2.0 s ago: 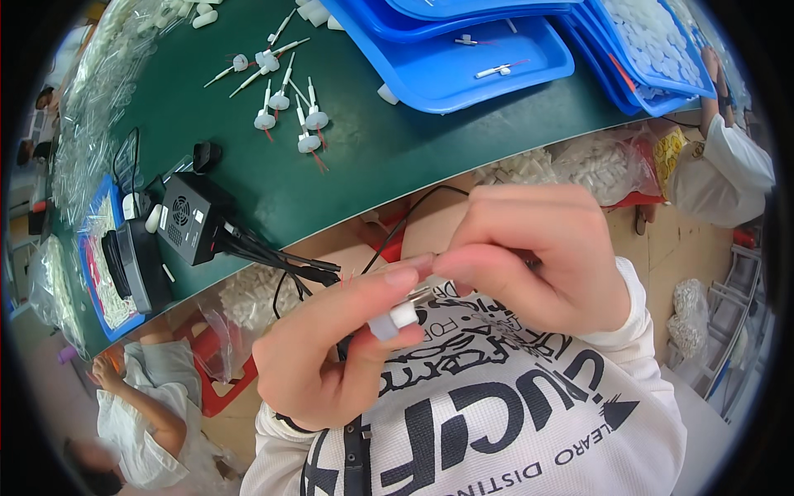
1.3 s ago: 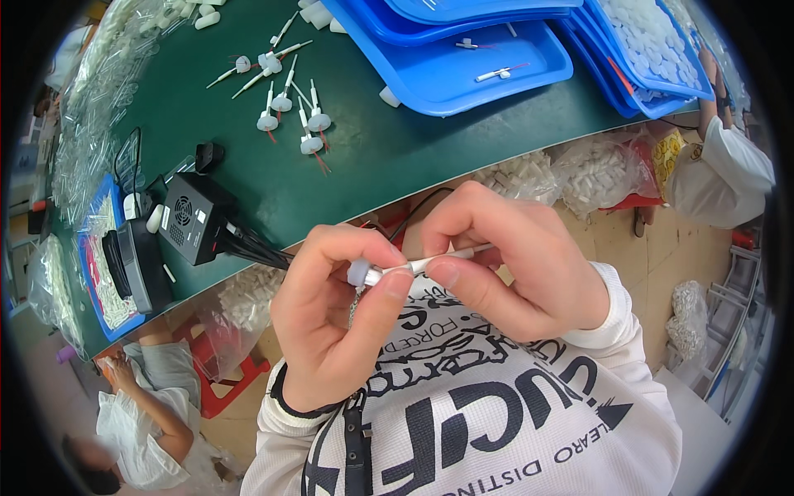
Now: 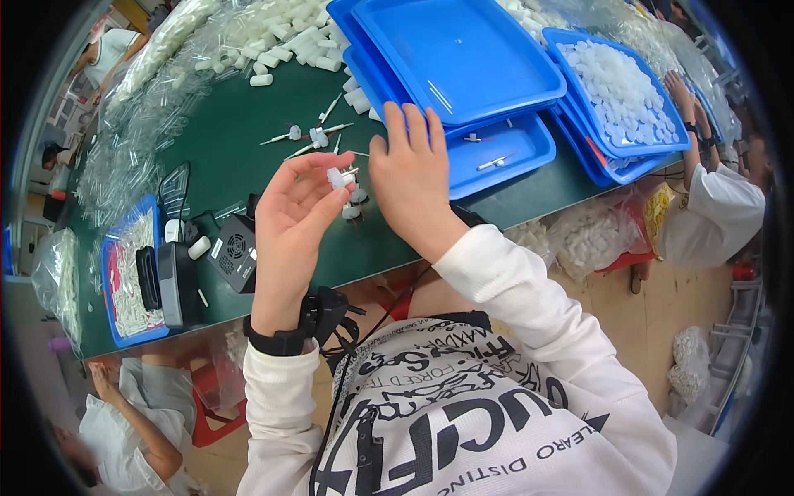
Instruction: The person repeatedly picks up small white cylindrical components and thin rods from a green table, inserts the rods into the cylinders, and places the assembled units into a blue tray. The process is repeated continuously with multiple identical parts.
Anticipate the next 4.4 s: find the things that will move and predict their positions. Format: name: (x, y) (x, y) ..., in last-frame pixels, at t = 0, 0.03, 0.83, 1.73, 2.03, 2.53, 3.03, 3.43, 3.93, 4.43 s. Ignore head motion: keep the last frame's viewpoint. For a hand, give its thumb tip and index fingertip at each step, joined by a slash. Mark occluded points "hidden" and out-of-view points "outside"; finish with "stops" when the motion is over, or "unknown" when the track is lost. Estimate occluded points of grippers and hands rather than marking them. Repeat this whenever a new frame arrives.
white stem assembly with round base and red wires: (351, 210) (351, 210) (351, 210) (337, 190) (333, 184) (403, 275) (403, 304) (392, 309) (365, 287) (310, 333)
left hand: (339, 183)/(334, 157) (339, 182)/(334, 157) (355, 197)/(331, 205) (349, 205)/(335, 209) (328, 174)/(323, 181) (406, 289)/(417, 259) (388, 320)/(381, 292) (378, 324)/(374, 296) (364, 304)/(351, 273) (299, 340)/(298, 323)
right hand: (386, 162)/(386, 148) (386, 159)/(386, 145) (442, 239)/(435, 227) (381, 231)/(382, 210) (384, 221)/(386, 207) (452, 278)/(448, 271) (451, 306)/(450, 285) (433, 311)/(437, 305) (389, 290)/(389, 273) (195, 174)/(191, 173)

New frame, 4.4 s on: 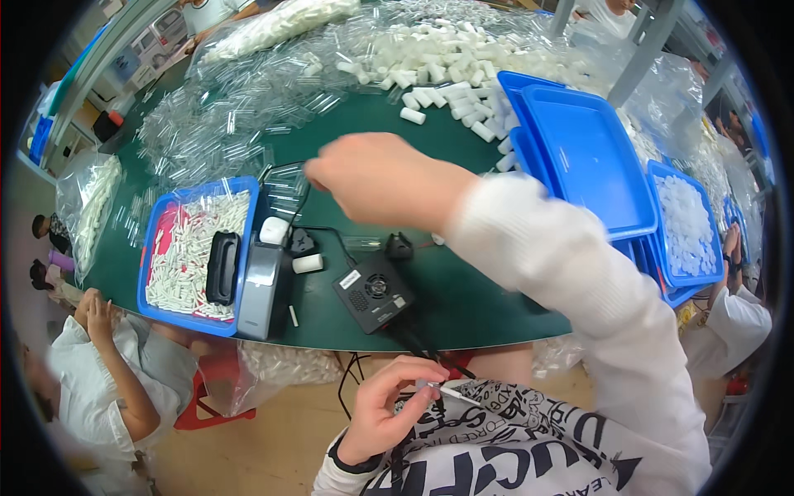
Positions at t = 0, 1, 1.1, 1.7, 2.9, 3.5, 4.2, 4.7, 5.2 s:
white stem assembly with round base and red wires: (438, 388) (369, 358) (368, 358) (407, 349) (523, 344) (532, 355) (527, 363) (521, 355) (505, 355)
white cylinder sleeve: hidden (410, 97) (407, 97) (437, 202) (571, 341) (565, 347) (556, 361) (544, 355) (530, 348)
clear plastic tube: hidden hidden hidden hidden hidden (599, 348) (590, 361) (589, 353) (584, 339)
left hand: (427, 392)/(436, 378) (350, 361)/(358, 354) (350, 361)/(357, 353) (402, 356)/(401, 342) (510, 362)/(517, 319) (524, 372)/(526, 335) (522, 371)/(521, 354) (522, 369)/(517, 346) (520, 364)/(525, 339)
right hand: (347, 191)/(338, 186) (417, 104)/(425, 102) (410, 106)/(419, 103) (450, 214)/(453, 181) (567, 351)/(580, 333) (564, 356)/(574, 331) (560, 372)/(571, 347) (554, 360)/(560, 337) (573, 358)/(576, 318)

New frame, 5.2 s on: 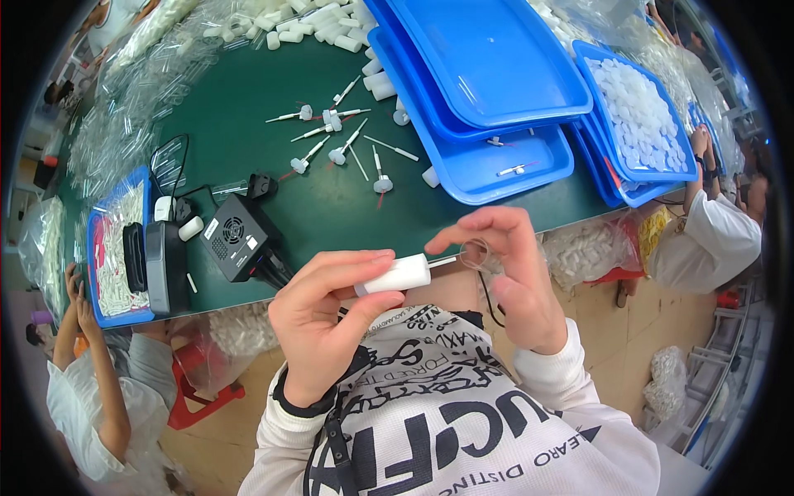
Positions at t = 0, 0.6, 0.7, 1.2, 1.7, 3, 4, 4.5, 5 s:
white stem assembly with round base and red wires: (362, 286) (368, 284) (374, 284) (386, 264) (400, 282) (377, 294) (385, 281) (384, 285) (388, 300)
white cylinder sleeve: (399, 274) (403, 271) (408, 269) (417, 261) (429, 282) (397, 285) (393, 299) (392, 296) (393, 309)
clear plastic tube: (480, 254) (466, 261) (464, 261) (453, 260) (442, 282) (410, 284) (396, 307) (395, 301) (395, 313)
left hand: (394, 295)/(384, 263) (399, 290)/(386, 269) (402, 288)/(390, 270) (397, 287)/(380, 240) (390, 294)/(388, 272) (405, 294)/(409, 264) (387, 290)/(400, 282) (380, 292)/(398, 287) (380, 303)/(396, 296)
right hand: (468, 282)/(462, 225) (452, 280)/(451, 244) (451, 278)/(446, 243) (441, 276)/(435, 242) (426, 294)/(418, 262) (420, 293)/(419, 267) (424, 297)/(421, 302) (391, 306)/(386, 311) (384, 317)/(380, 311)

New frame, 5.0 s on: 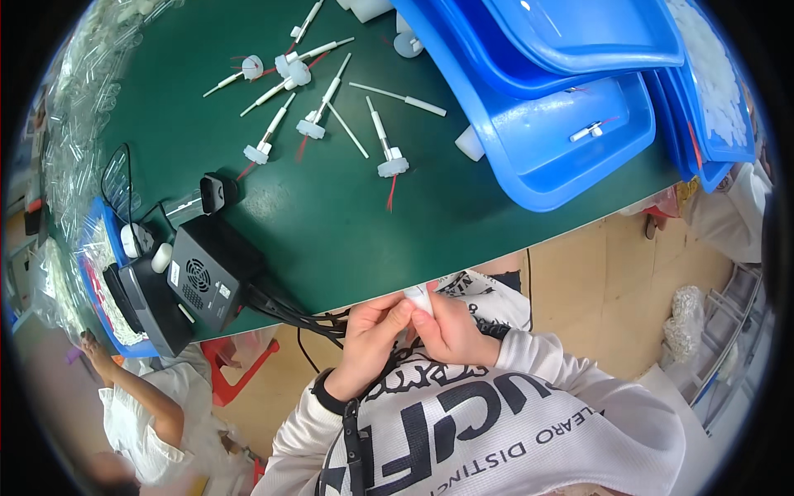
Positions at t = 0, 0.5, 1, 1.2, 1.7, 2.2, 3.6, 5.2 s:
white stem assembly with round base and red wires: (414, 291) (415, 293) (413, 292) (415, 288) (423, 302) (427, 305) (419, 287) (421, 352)
white cylinder sleeve: (422, 303) (425, 304) (416, 310) (422, 310) (426, 309) (424, 322) (422, 307) (441, 370)
clear plastic tube: (424, 308) (428, 307) (418, 319) (426, 322) hidden hidden (421, 317) (444, 375)
left hand: (405, 302)/(424, 284) (409, 302)/(428, 286) (409, 302)/(419, 295) (414, 301)/(426, 295) (407, 311)/(413, 290) (412, 308)/(410, 295) (412, 297)/(408, 290) (431, 379)/(421, 343)
right hand: (411, 316)/(406, 302) (416, 316)/(411, 304) (418, 307)/(404, 333) (432, 302)/(410, 330) (425, 316)/(401, 320) (423, 317)/(403, 329) (425, 314)/(403, 326) (452, 378)/(457, 369)

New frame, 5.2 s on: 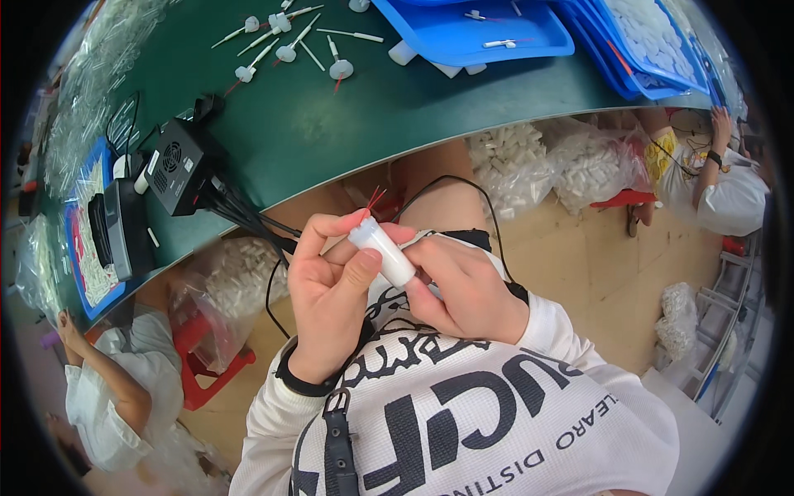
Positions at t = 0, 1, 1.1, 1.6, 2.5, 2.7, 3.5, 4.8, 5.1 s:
white stem assembly with round base and red wires: (339, 63) (339, 63) (339, 63) (333, 49) (230, 202) (245, 224) (225, 257) (285, 184) (307, 169)
white cylinder sleeve: hidden hidden hidden hidden hidden hidden outside (373, 178) (465, 141)
left hand: (373, 252)/(363, 216) (411, 238)/(418, 219) (402, 239)/(410, 219) (378, 221)/(385, 192) (233, 216)/(258, 188) (228, 232)/(260, 215) (216, 268)/(227, 248) (301, 187)/(286, 172) (326, 166)/(306, 151)
right hand: (406, 285)/(409, 266) (489, 162)/(508, 158) (482, 161)/(502, 155) (373, 94)/(359, 64) (254, 181)/(246, 151) (148, 90)/(154, 90) outside (389, 206)/(427, 197) (465, 178)/(516, 139)

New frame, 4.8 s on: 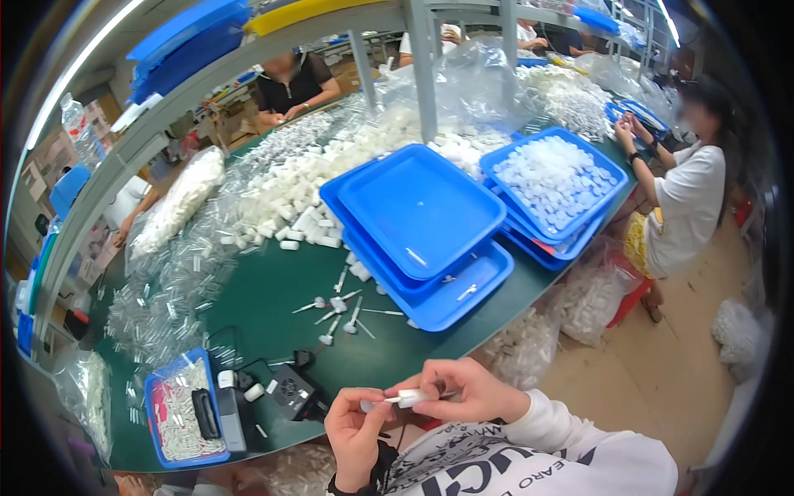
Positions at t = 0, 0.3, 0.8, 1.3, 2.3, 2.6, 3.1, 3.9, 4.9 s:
white stem assembly with round base and red wires: (376, 404) (384, 398) (404, 385) (425, 373) (430, 387) (424, 385) (434, 395) (406, 398) (411, 401)
white cylinder sleeve: (413, 398) (441, 378) (447, 367) (467, 357) (452, 375) (449, 373) (453, 383) (427, 386) (429, 390)
clear plastic tube: hidden hidden hidden hidden hidden (485, 367) (497, 368) (475, 368) (461, 375)
left hand: (383, 405)/(375, 399) (393, 396)/(384, 391) (407, 385)/(405, 378) (417, 387)/(415, 367) (424, 395)/(420, 384) (421, 394)/(414, 384) (425, 398)/(425, 394) (425, 400)/(415, 384) (429, 397)/(422, 388)
right hand: (421, 407)/(435, 400) (444, 391)/(460, 371) (449, 377)/(474, 359) (467, 367)/(490, 348) (463, 371)/(488, 360) (462, 377)/(489, 362) (462, 388)/(492, 371) (459, 380)/(463, 363) (454, 388)/(450, 368)

